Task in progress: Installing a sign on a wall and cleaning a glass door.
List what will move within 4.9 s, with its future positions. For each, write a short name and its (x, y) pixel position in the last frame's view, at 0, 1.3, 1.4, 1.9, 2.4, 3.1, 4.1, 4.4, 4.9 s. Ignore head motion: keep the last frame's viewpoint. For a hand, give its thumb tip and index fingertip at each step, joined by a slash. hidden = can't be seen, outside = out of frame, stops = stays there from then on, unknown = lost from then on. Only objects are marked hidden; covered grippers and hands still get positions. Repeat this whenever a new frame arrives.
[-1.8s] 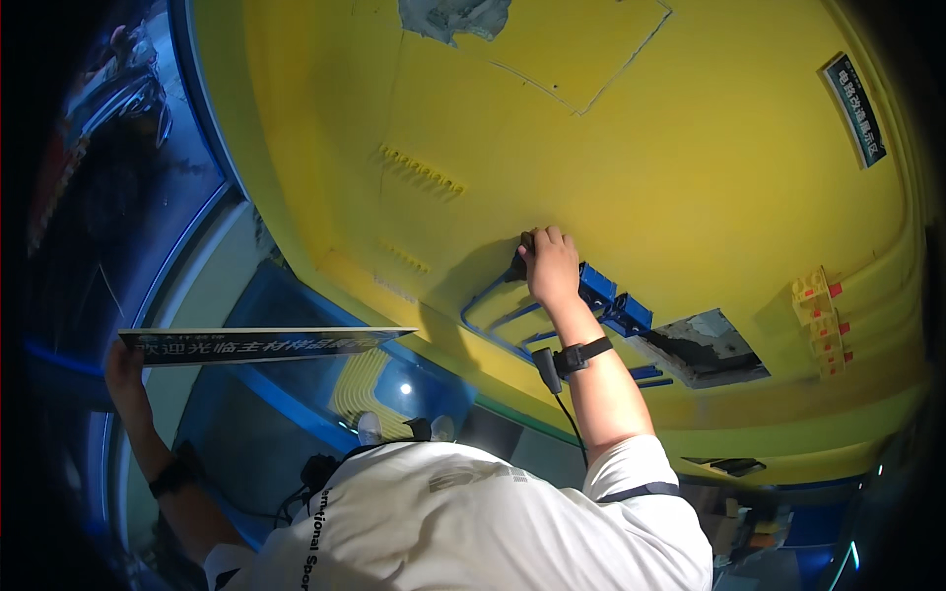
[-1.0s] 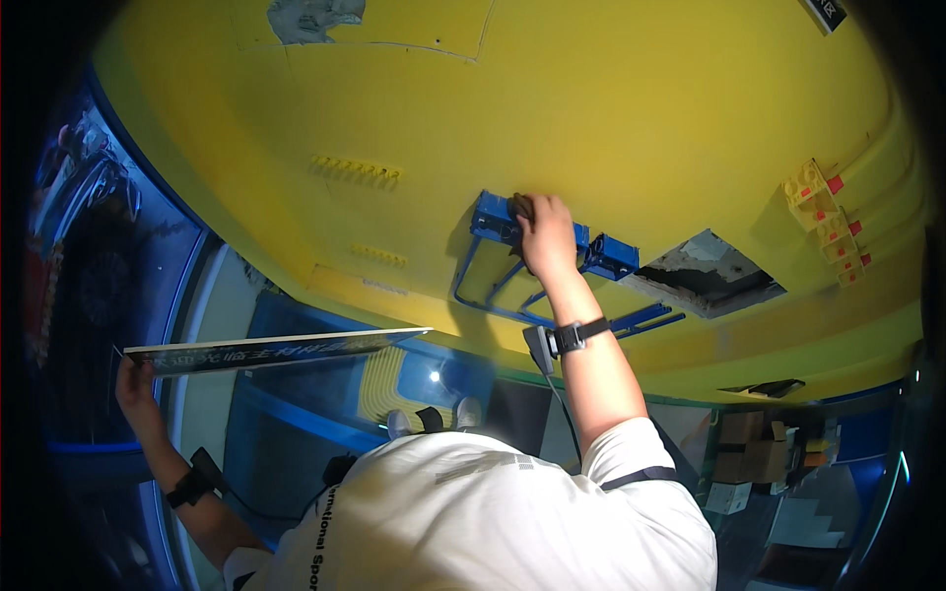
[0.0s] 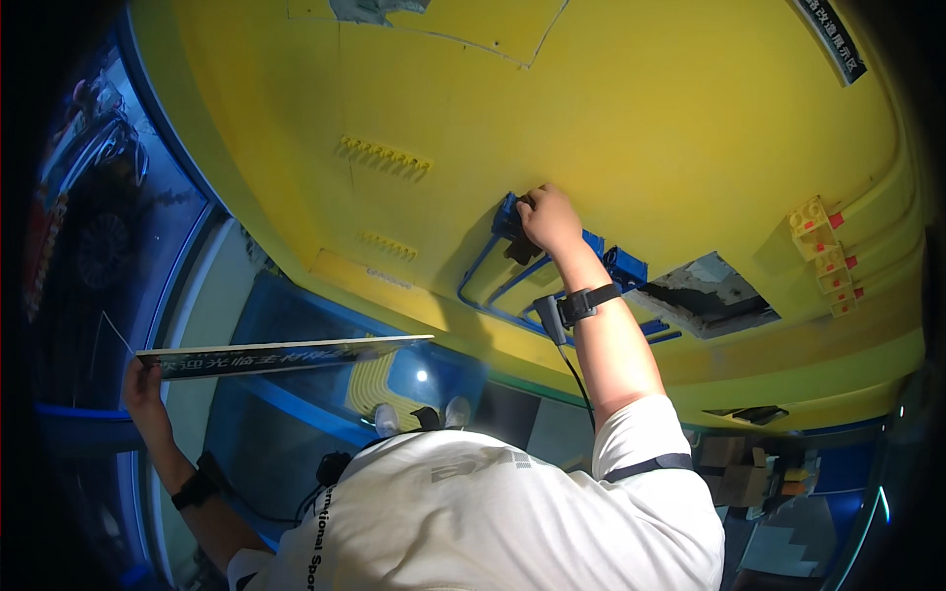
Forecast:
black welcome sign with white Chinese text: (278, 356) (305, 332) (355, 302) (619, 209) (605, 205) (598, 204) stops
brown cleaning cloth: (522, 236) (567, 304) (597, 370) (650, 337) (638, 320) (639, 320) (617, 371) (735, 325) (789, 246)
left hand: (154, 367)/(149, 355) (139, 330)/(132, 311) (153, 281)/(144, 257) (463, 125)/(461, 117) (472, 141)/(468, 135) (465, 148)/(455, 145) (301, 238)/(300, 228) (224, 290)/(227, 280) (235, 305)/(239, 296)
right hand: (523, 204)/(531, 201) (575, 283)/(586, 287) (597, 338)/(605, 342) (674, 313)/(697, 295) (657, 298)/(677, 283) (656, 299)/(677, 281) (633, 355)/(630, 356) (738, 321)/(749, 316) (777, 242)/(796, 239)

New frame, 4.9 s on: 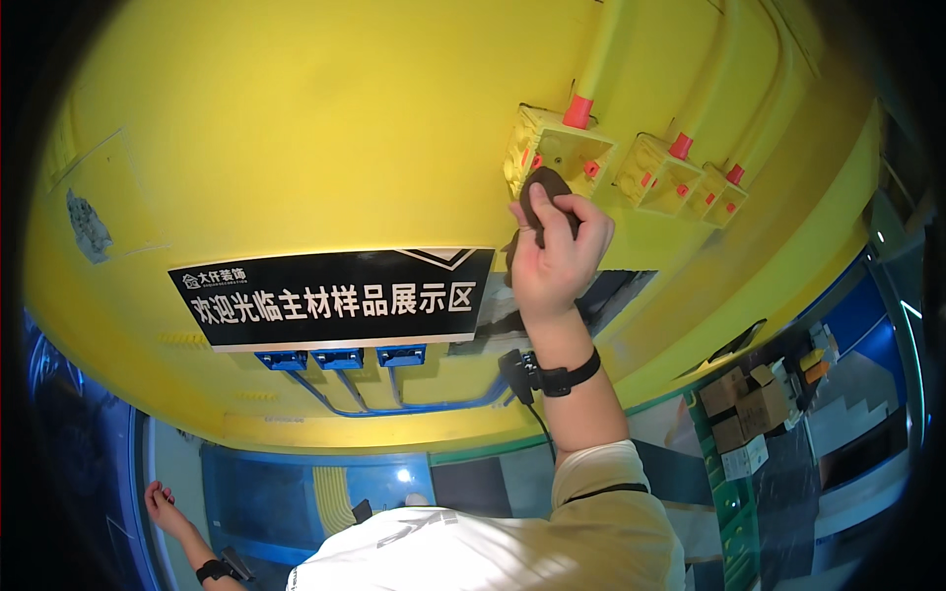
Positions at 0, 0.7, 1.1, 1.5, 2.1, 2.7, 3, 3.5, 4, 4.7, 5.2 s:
brown cleaning cloth: (542, 202) (495, 234) (634, 223) (616, 213) (670, 226) (636, 242) (639, 236) (639, 246) (661, 277) (556, 257) (560, 250)
left hand: (155, 488)/(155, 480) (144, 450)/(145, 444) (175, 380)/(183, 376) (452, 227)/(500, 181) (474, 253)/(517, 197) (478, 253)/(518, 197) (475, 254)/(520, 196) (474, 254)/(517, 197) (477, 255)/(511, 200) (472, 291)/(493, 246) (462, 310)/(471, 280)
right hand: (527, 208)/(541, 186) (500, 220)/(526, 204) (657, 217)/(677, 214) (608, 213)/(632, 200) (675, 214)/(696, 201) (646, 216)/(645, 192) (650, 220)/(643, 192) (659, 221)/(660, 207) (672, 248)/(677, 236) (564, 245)/(573, 188) (557, 212)/(558, 178)

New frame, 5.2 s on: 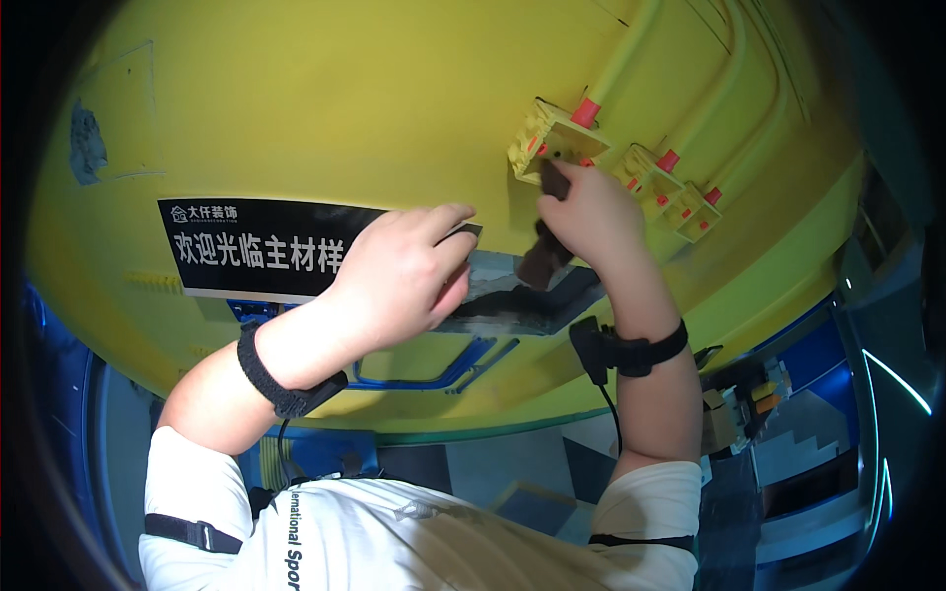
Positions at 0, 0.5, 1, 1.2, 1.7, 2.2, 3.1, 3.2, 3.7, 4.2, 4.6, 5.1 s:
brown cleaning cloth: (547, 236) (542, 223) (544, 243) (553, 266) (512, 375) (544, 349) (562, 142) (610, 164) (576, 117) (599, 124) (639, 192) (613, 196)
left hand: (455, 273)/(469, 245) (435, 283)/(448, 261) (401, 291)/(408, 266) (392, 293)/(398, 268) (521, 367)/(543, 313) (550, 355)/(547, 330) (281, 336)/(284, 314) (273, 339)/(275, 320) (221, 348)/(220, 330) (182, 345)/(180, 331) (175, 344)/(175, 329) (186, 342)/(187, 326)
right hand: (551, 200)/(556, 172) (543, 197)/(543, 172) (556, 205)/(568, 205) (568, 237)/(581, 239) (532, 374)/(529, 331) (517, 358)/(561, 323) (575, 129)/(592, 124) (606, 144)/(619, 143) (585, 114)/(596, 113) (607, 121)/(602, 114) (623, 154)/(627, 145) (640, 141)/(641, 143)

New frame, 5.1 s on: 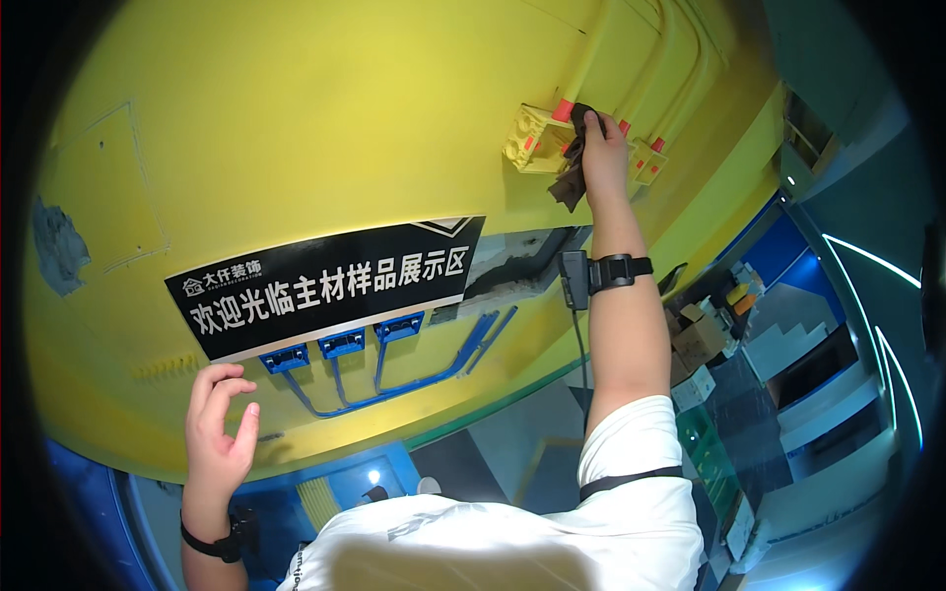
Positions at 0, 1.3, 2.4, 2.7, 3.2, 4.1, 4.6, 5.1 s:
brown cleaning cloth: (573, 163) (610, 173) (645, 160) (621, 179) (673, 167) (633, 169) (645, 174) (650, 179)
left hand: (249, 412)/(247, 395) (376, 357)/(377, 338) (318, 374)/(316, 353) (329, 376)/(326, 356) (311, 385)/(308, 367) (346, 383)/(343, 366) (344, 383)/(342, 365) (341, 395)/(339, 378)
right hand: (588, 114)/(586, 114) (588, 121)/(594, 118) (631, 112)/(633, 104) (597, 129)/(602, 128) (664, 130)/(655, 125) (630, 134)/(619, 128) (650, 140)/(647, 134) (644, 141)/(646, 140)

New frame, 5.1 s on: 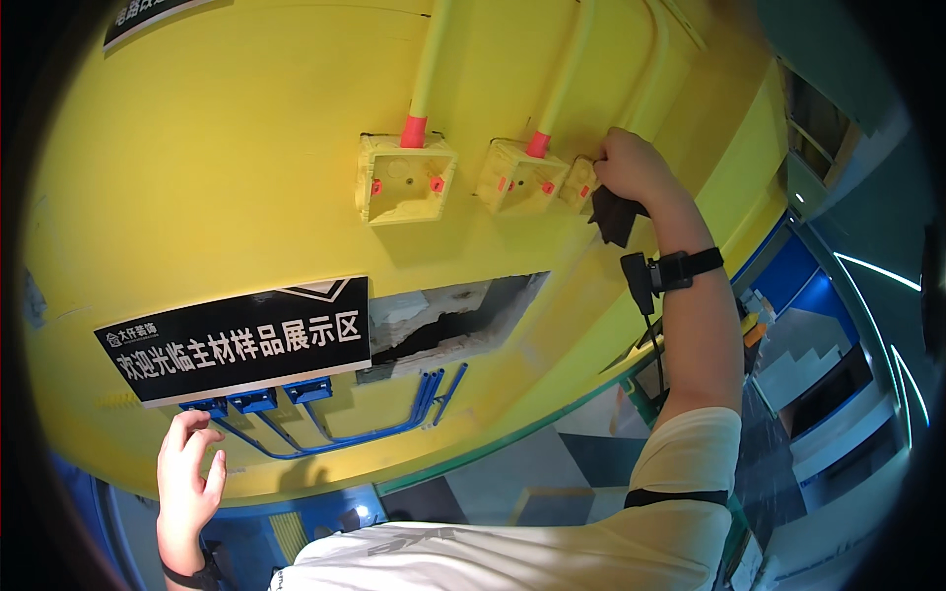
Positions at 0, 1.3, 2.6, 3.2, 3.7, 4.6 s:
brown cleaning cloth: (615, 211) (639, 213) (591, 233) (590, 248) (613, 279) (591, 245)
right hand: (603, 162)/(608, 161) (638, 166)/(635, 161) (592, 229)/(600, 204) (587, 221)/(594, 200) (625, 241)/(630, 228) (590, 199)/(602, 200)

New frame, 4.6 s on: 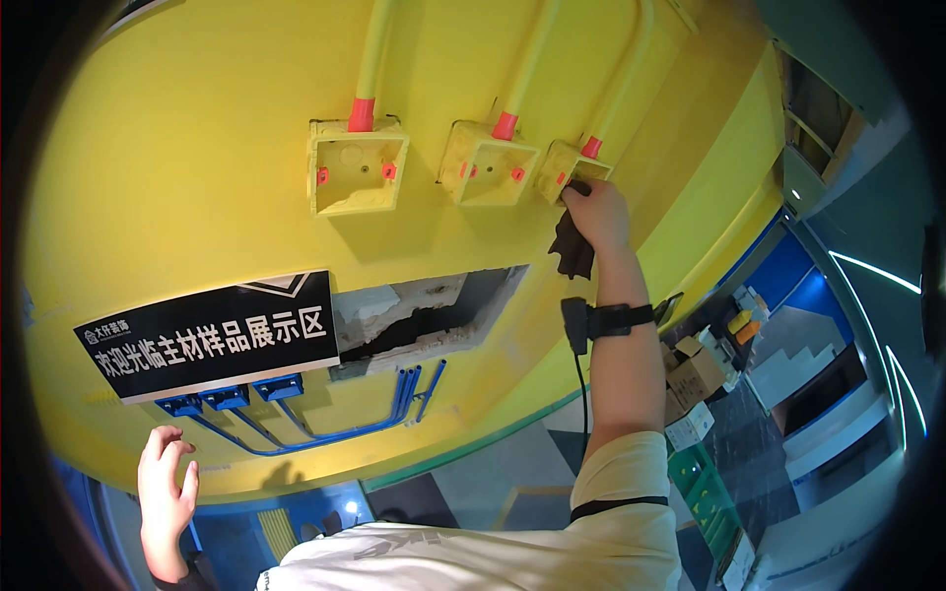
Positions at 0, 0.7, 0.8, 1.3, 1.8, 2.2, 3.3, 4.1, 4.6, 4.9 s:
brown cleaning cloth: (572, 238) (598, 252) (603, 252) (588, 248) (587, 247) (620, 346) outside hidden hidden hidden
left hand: (190, 472)/(185, 456) (198, 470)/(193, 457) (194, 472)/(191, 459) (189, 485)/(183, 472) (189, 486)/(183, 473) (197, 483)/(190, 470) outside/(242, 573) unknown
right hand: (571, 189)/(584, 189) (588, 218)/(580, 218) (603, 221)/(595, 209) (573, 211)/(570, 185) (573, 206)/(578, 199) (615, 315)/(623, 293) outside/(234, 569) unknown

